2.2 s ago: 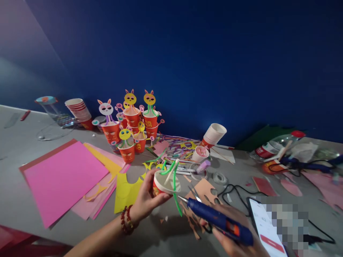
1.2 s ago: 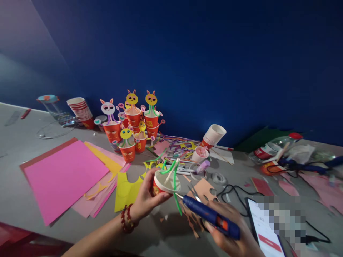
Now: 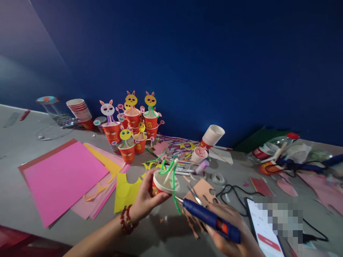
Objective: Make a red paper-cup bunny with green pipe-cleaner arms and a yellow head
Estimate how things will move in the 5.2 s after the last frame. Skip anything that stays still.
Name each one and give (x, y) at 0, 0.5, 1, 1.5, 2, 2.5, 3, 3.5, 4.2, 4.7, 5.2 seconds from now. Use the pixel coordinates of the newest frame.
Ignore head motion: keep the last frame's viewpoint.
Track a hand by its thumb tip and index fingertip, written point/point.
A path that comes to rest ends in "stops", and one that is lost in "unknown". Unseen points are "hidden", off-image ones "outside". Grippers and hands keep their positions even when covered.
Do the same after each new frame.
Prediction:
blue hot glue gun: (210, 219) (210, 220) (256, 172) (224, 165) stops
left hand: (167, 194)/(161, 171) (166, 194)/(160, 171) (166, 192)/(160, 172) (165, 193)/(159, 171) (167, 194)/(161, 172) (168, 198)/(162, 173) (170, 203)/(163, 175) (170, 206)/(165, 176) (174, 205)/(168, 175) (172, 201)/(167, 175) (172, 203)/(168, 176)
right hand: (212, 225)/(207, 227) (212, 227)/(207, 228) (241, 172)/(238, 174) (225, 169)/(229, 166) (182, 203)/(184, 195) (178, 202)/(177, 196) (178, 202)/(180, 198) (179, 202)/(180, 201) (173, 202)/(179, 202) (173, 202)/(177, 197) (173, 206)/(174, 195)

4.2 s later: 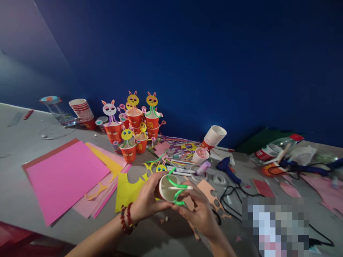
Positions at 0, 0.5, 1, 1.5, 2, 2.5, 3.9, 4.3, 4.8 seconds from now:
red paper cup with green pipe-cleaner arms: (169, 188) (168, 188) (168, 189) (168, 189) (166, 189) (163, 207) (162, 225) (166, 223) (166, 222)
left hand: (175, 206)/(169, 175) (173, 202)/(168, 176) (173, 204)/(169, 177) (173, 205)/(169, 178) (171, 205)/(168, 177) (152, 197)/(171, 196) (152, 208)/(180, 218) (157, 211)/(178, 221) (158, 208)/(181, 210)
right hand: (174, 203)/(180, 203) (174, 203)/(178, 198) (174, 207)/(175, 196) (174, 207)/(174, 200) (175, 209)/(174, 197) (192, 201)/(184, 188) (171, 188)/(174, 183) (174, 184)/(180, 185) (177, 183)/(180, 184)

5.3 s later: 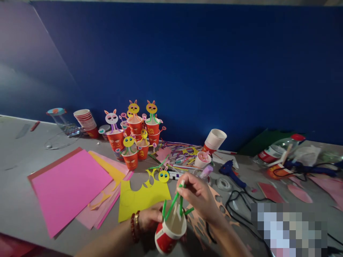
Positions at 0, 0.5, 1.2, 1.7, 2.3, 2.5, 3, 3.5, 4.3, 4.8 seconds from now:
left hand: (162, 217)/(184, 225) (164, 217)/(184, 219) (166, 217)/(184, 213) (165, 220)/(184, 218) (161, 216)/(181, 219) (157, 214)/(181, 216) (155, 212)/(178, 223) (157, 212)/(185, 206) (156, 217)/(184, 215) (163, 220)/(184, 207)
right hand: (179, 187)/(183, 191) (177, 189)/(181, 191) (180, 184)/(184, 192) (176, 190)/(179, 192) (176, 189)/(174, 178) (193, 179)/(184, 171) (193, 193)/(178, 193) (192, 210)/(176, 199) (192, 221)/(176, 202) (186, 255)/(168, 200)

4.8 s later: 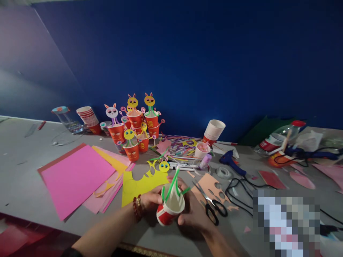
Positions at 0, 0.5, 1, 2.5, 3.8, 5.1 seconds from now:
right hand: (183, 226)/(168, 183) (177, 220)/(170, 189) (175, 218)/(171, 190) (175, 214)/(170, 187) (175, 213)/(171, 187) (176, 215)/(172, 190)

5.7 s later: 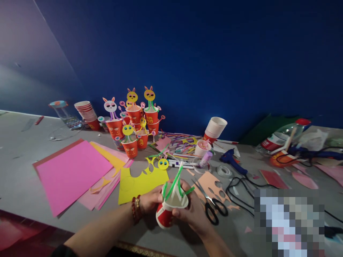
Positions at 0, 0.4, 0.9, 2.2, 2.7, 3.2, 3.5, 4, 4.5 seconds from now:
red paper cup with green pipe-cleaner arms: (170, 207) (170, 205) (171, 206) (170, 204) (171, 195) (175, 186) (173, 184) stops
left hand: (163, 198)/(183, 190) (163, 198)/(184, 191) (163, 198)/(184, 190) (162, 194)/(180, 192) (160, 180)/(179, 192) (168, 184)/(174, 172) (167, 180)/(172, 169) (155, 161)/(158, 162) (144, 180)/(142, 178)
right hand: (175, 214)/(170, 185) (173, 213)/(170, 187) (174, 214)/(170, 187) (177, 219)/(179, 168) (174, 201)/(183, 165) (173, 193)/(189, 163) (174, 190)/(187, 163) (173, 190)/(185, 163) (174, 187)/(185, 165)

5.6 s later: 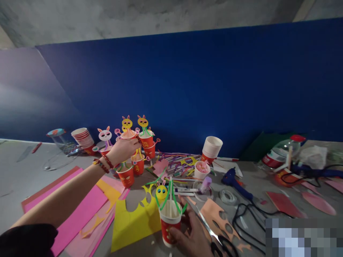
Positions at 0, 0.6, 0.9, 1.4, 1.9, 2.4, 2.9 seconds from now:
left hand: (133, 148)/(137, 149) (135, 147)/(136, 149) (136, 146)/(141, 148) (139, 147)/(140, 150) (140, 151)/(141, 153) (137, 150)/(143, 153) (137, 151)/(145, 149)

